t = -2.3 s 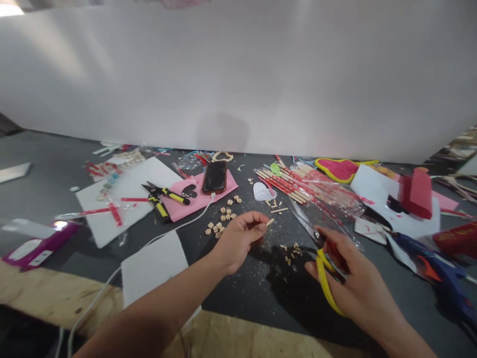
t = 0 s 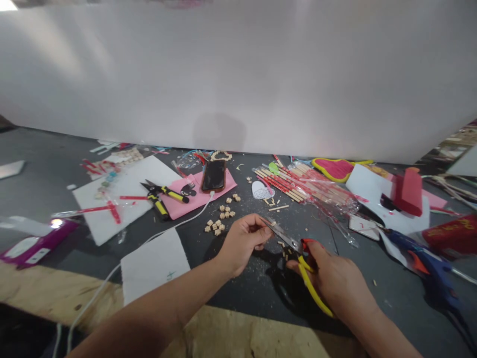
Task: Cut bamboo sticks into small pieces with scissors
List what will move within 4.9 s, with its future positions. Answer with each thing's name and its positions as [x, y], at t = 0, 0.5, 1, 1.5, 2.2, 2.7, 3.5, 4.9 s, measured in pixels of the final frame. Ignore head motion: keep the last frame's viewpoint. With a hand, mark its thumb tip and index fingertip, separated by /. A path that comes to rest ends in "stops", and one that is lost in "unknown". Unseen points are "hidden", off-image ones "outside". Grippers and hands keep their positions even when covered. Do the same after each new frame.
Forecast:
short bamboo stick: [266, 226] hidden hidden hidden hidden hidden hidden [280, 242]
left hand: [275, 227]/[269, 230] [284, 248]/[277, 243] [284, 247]/[277, 244] [284, 245]/[277, 243] [288, 246]/[278, 248] [286, 247]/[280, 248] [284, 254]/[276, 250] [281, 249]/[279, 245]
right hand: [300, 260]/[304, 251] [293, 270]/[306, 246] [308, 263]/[305, 254] [300, 262]/[304, 250] [296, 265]/[306, 251] [295, 265]/[307, 260] [297, 263]/[305, 253] [298, 261]/[306, 249]

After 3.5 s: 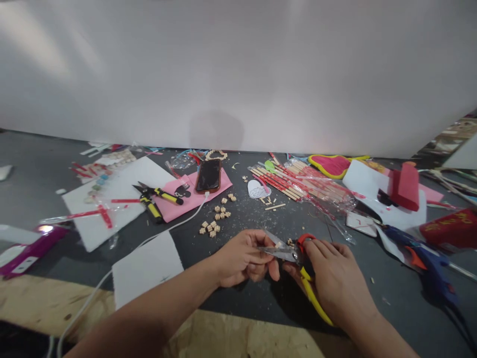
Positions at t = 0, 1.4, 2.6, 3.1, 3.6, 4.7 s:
left hand: [279, 255]/[271, 251] [276, 250]/[274, 246] [279, 252]/[274, 251] [276, 252]/[271, 245] [277, 244]/[274, 242] [275, 243]/[271, 245]
right hand: [294, 263]/[301, 253] [294, 261]/[302, 248] [294, 264]/[302, 257] [294, 264]/[303, 259] [294, 262]/[304, 257] [295, 263]/[306, 262]

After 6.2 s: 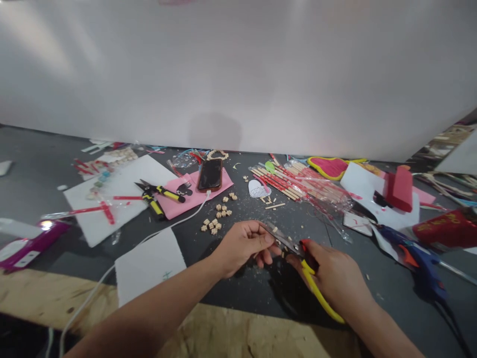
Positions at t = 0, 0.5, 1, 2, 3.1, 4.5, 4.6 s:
left hand: [275, 237]/[274, 240] [273, 237]/[268, 241] [271, 229]/[267, 238] [275, 233]/[273, 233] [277, 246]/[280, 251] [280, 246]/[276, 247] [280, 244]/[276, 245]

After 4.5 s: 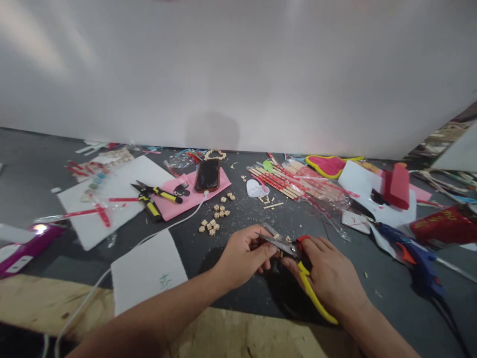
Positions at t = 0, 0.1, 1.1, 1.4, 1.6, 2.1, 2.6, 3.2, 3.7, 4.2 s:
short bamboo stick: hidden hidden [272, 243] [273, 240] [273, 239] [262, 255] [271, 237] [262, 250] [270, 235] [258, 249]
left hand: [278, 246]/[274, 247] [278, 243]/[274, 244] [277, 246]/[273, 249] [279, 243]/[276, 247] [280, 244]/[275, 245] [273, 251]/[269, 253] [277, 242]/[275, 240] [272, 244]/[271, 251] [276, 241]/[271, 241] [271, 236]/[271, 246]

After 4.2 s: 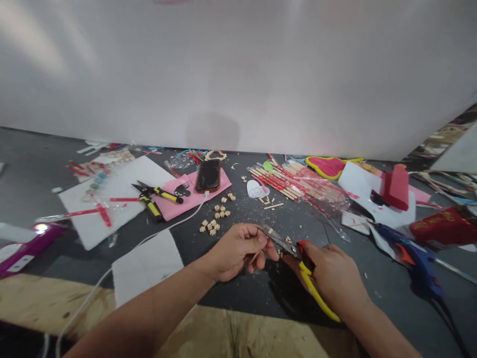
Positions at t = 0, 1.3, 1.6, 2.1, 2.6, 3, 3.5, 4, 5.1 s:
scissors with yellow and red handles: [300, 257] [300, 259] [300, 257] [314, 240] [312, 241] [318, 236] [317, 237] [314, 237] [321, 231]
short bamboo stick: [259, 250] [272, 244] [272, 237] [269, 230] [269, 228] [272, 233] [270, 234] [273, 238] [263, 225]
left hand: [271, 237]/[271, 246] [278, 246]/[275, 254] [282, 242]/[276, 241] [275, 232]/[273, 237] [270, 228]/[271, 235] [274, 234]/[275, 240] [273, 236]/[271, 239] [275, 240]/[273, 245] [266, 226]/[268, 229]
right hand: [297, 256]/[303, 255] [292, 259]/[300, 253] [293, 258]/[301, 252] [304, 241]/[314, 240] [307, 244]/[312, 242] [311, 241]/[317, 235] [315, 241]/[317, 236] [310, 245]/[318, 238] [312, 234]/[322, 208]

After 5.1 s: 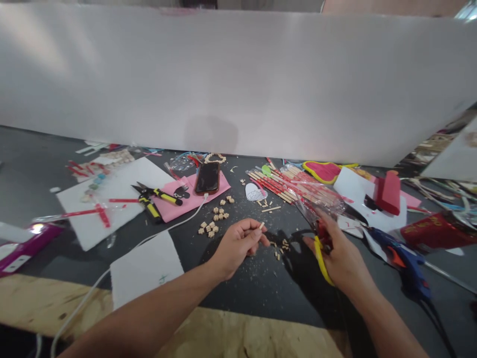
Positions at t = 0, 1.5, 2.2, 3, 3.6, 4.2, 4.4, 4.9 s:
scissors with yellow and red handles: [316, 234] [290, 252] stops
short bamboo stick: [261, 227] [267, 234] hidden hidden hidden hidden hidden hidden
left hand: [264, 228]/[266, 231] [273, 234]/[272, 240] [270, 242]/[272, 247] [270, 244]/[273, 250] [271, 241]/[273, 248] [273, 238]/[276, 251] [273, 239]/[276, 251] [271, 236]/[272, 254]
right hand: [308, 237]/[318, 212] [284, 262]/[282, 235] [274, 277]/[285, 232] [288, 260]/[294, 253] [288, 264]/[292, 257] [296, 265]/[294, 259] stops

